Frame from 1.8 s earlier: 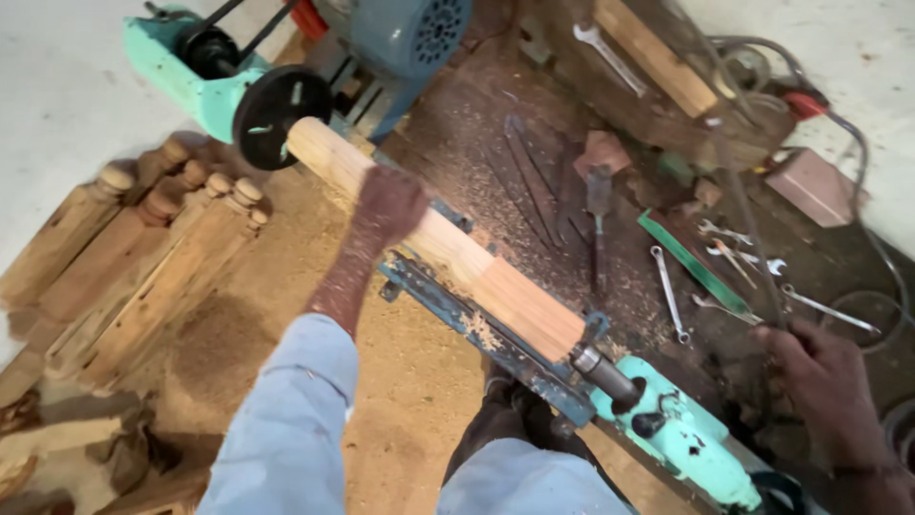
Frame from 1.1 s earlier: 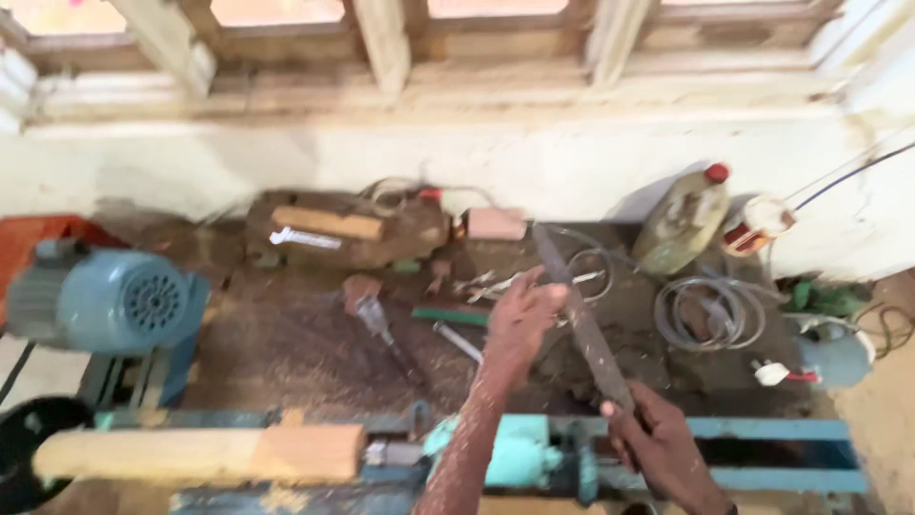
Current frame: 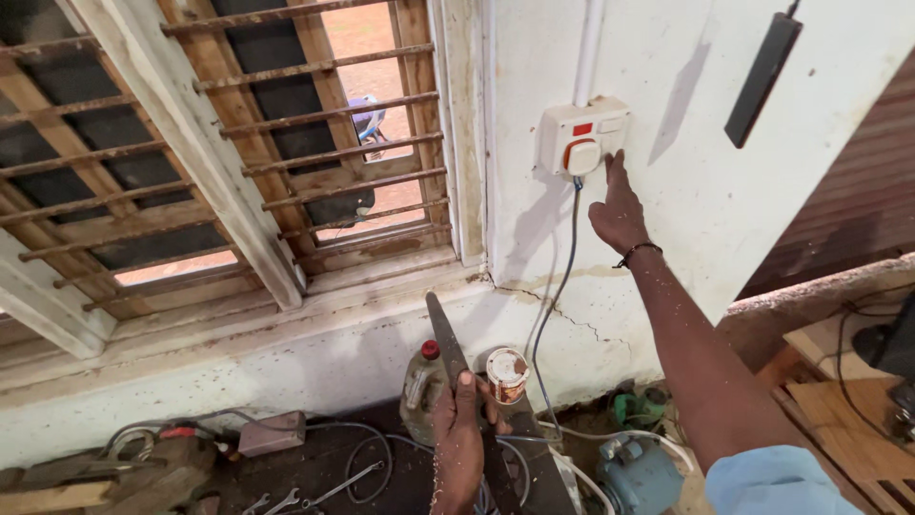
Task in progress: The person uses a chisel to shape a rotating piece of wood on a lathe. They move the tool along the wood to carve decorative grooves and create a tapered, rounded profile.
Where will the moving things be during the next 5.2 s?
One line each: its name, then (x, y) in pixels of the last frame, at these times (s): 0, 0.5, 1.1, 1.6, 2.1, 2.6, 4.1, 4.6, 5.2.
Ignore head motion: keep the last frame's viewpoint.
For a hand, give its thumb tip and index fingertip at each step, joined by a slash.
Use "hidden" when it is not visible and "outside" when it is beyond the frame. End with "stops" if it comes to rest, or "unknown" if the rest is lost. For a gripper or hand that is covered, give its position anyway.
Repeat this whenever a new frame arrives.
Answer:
long flat dark metal chisel: (463, 389) (504, 378) (747, 496) outside outside (586, 507) (571, 485) (591, 489) (615, 502)
left hand: (465, 374)/(487, 393) (505, 345)/(521, 364) (784, 443)/(796, 475) (644, 419)/(678, 439) (548, 490)/(553, 476) (554, 466)/(574, 436) (569, 432)/(597, 390) (578, 422)/(624, 391) (612, 446)/(650, 403)
right hand: (603, 214)/(625, 151) (637, 203)/(656, 160) outside outside outside outside outside outside outside

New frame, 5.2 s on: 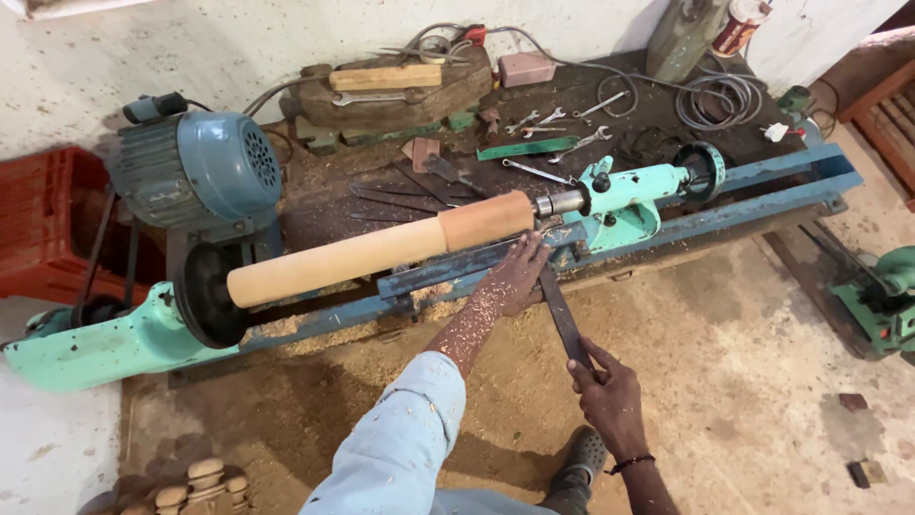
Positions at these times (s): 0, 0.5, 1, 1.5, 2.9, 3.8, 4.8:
right hand: (573, 364)/(584, 341) (574, 360)/(585, 336) (583, 355)/(589, 334) (581, 355)/(588, 334) (584, 358)/(591, 336) (587, 355)/(596, 336) (584, 347)/(592, 327)

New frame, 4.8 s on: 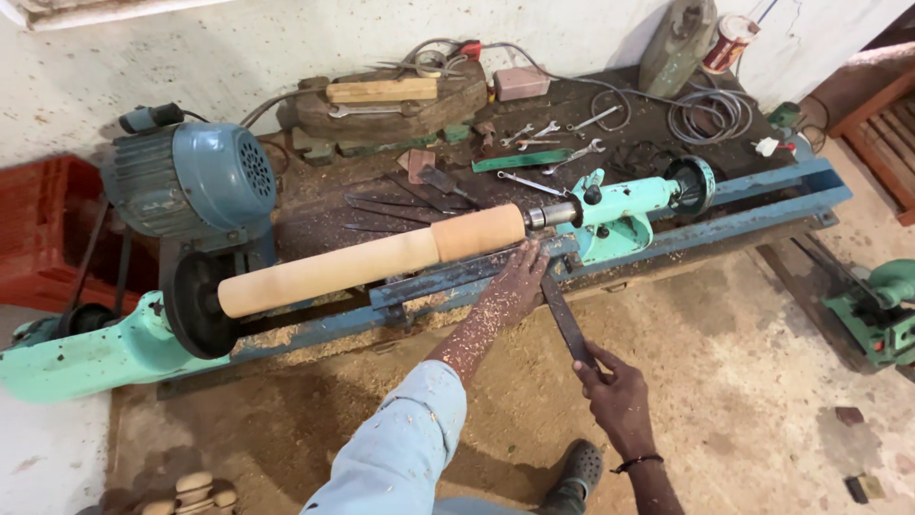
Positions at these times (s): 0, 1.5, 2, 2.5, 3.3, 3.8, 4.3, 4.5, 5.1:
long flat dark metal chisel: (565, 320) (537, 320) (541, 320) (549, 317) (549, 320) (546, 316) (543, 308) (537, 309) (520, 310)
left hand: (538, 294)/(542, 250) (512, 304)/(499, 256) (513, 302)/(504, 255) (521, 300)/(515, 252) (525, 293)/(528, 251) (517, 290)/(525, 249) (520, 300)/(505, 255) (512, 299)/(495, 253) (489, 302)/(469, 260)
right hand: (578, 363)/(586, 343) (559, 362)/(562, 342) (559, 359)/(566, 334) (569, 357)/(576, 337) (562, 365)/(572, 344) (560, 363)/(569, 341) (575, 354)/(575, 332) (569, 351)/(566, 326) (554, 346)/(551, 322)

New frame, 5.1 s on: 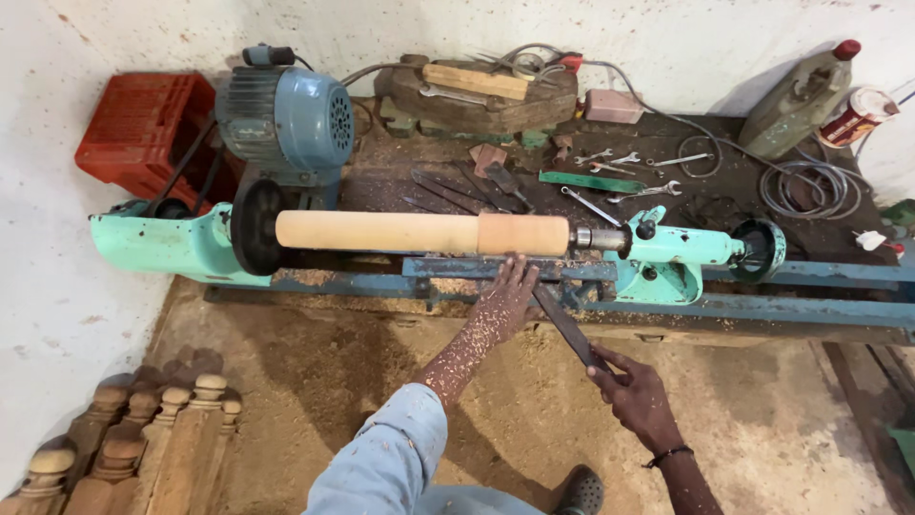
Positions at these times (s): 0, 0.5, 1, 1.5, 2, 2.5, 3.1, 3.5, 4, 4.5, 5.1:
long flat dark metal chisel: (568, 328) (553, 313) (541, 306) (532, 309) (542, 327) (554, 333) (555, 337) (551, 330) (544, 322) (547, 316) (537, 311)
left hand: (539, 311)/(532, 265) (522, 298)/(513, 255) (511, 292)/(499, 251) (504, 296)/(493, 252) (522, 308)/(516, 260) (527, 306)/(530, 266) (528, 303)/(539, 268) (530, 307)/(528, 265) (517, 304)/(512, 261) (514, 299)/(506, 258) (510, 301)/(496, 258)
right hand: (592, 373)/(596, 350) (580, 355)/(583, 331) (569, 345)/(571, 322) (555, 348)/(557, 325) (558, 371)/(565, 350) (565, 380)/(575, 359) (561, 387)/(575, 366) (564, 378)/(576, 357) (562, 366)/(567, 345) (571, 356)/(574, 334) (563, 349)/(565, 328)

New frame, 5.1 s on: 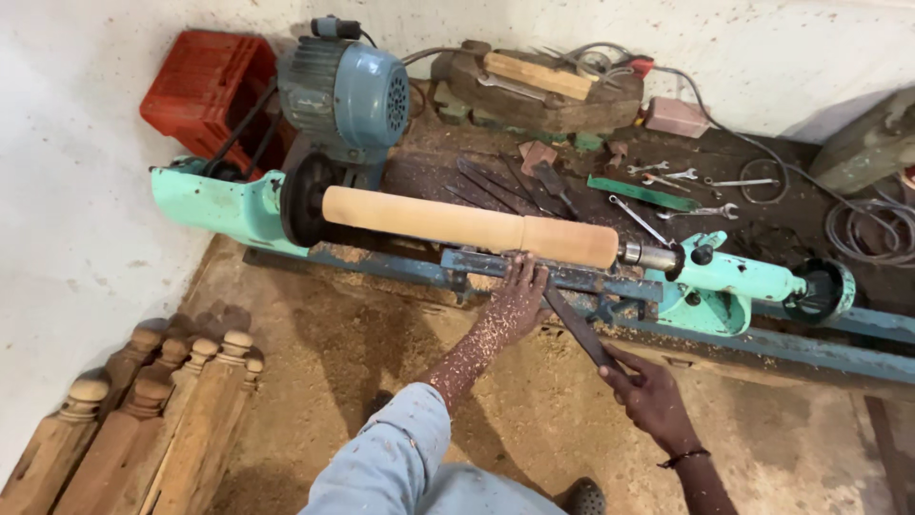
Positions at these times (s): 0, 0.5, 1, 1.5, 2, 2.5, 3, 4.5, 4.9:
long flat dark metal chisel: (578, 326) (571, 338) (553, 347) (576, 334) (590, 324) (595, 314) (588, 327) (573, 338) (582, 323)
right hand: (602, 370)/(606, 349) (583, 387)/(593, 365) (549, 397)/(568, 372) (590, 384)/(598, 359) (616, 372)/(617, 343) (623, 354)/(621, 328) (606, 368)/(610, 343) (583, 390)/(591, 363) (604, 373)/(607, 350)

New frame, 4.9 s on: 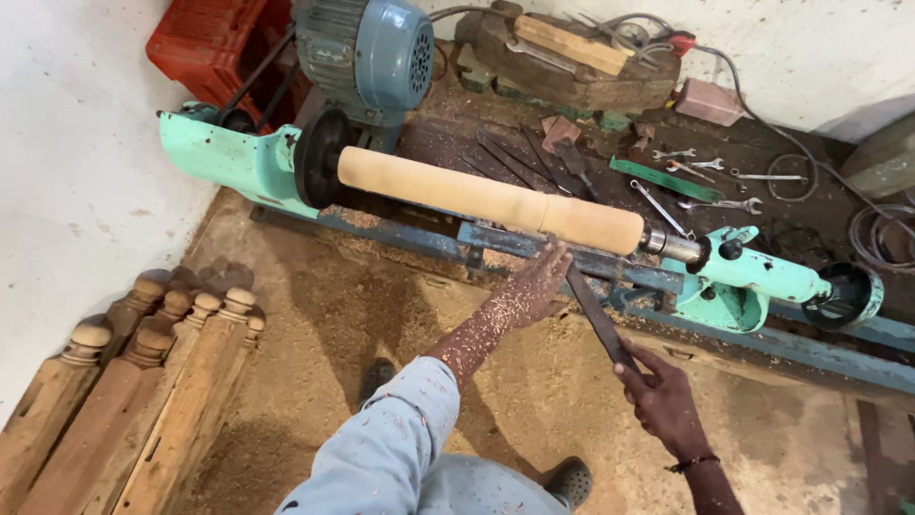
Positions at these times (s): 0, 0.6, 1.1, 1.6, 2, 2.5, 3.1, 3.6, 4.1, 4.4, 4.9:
long flat dark metal chisel: (596, 315) (613, 302) (590, 319) (563, 335) (568, 334) (593, 326) (597, 321) (575, 329) (564, 335) (563, 336) (578, 329)
left hand: (567, 305)/(567, 252) (565, 301)/(565, 244) (562, 305)/(565, 251) (546, 304)/(570, 259) (553, 311)/(569, 257) (560, 309)/(564, 256) (558, 306)/(562, 251) (557, 311)/(561, 257) (548, 309)/(569, 260) (549, 305)/(572, 259) (560, 306)/(565, 254)
right hand: (617, 368)/(621, 344) (642, 345)/(639, 317) (603, 374)/(611, 346) (552, 389)/(572, 358) (560, 387)/(577, 356) (607, 379)/(611, 346) (613, 373)/(617, 342) (580, 385)/(590, 358) (554, 387)/(573, 360) (552, 386)/(572, 360) (580, 382)/(591, 352)

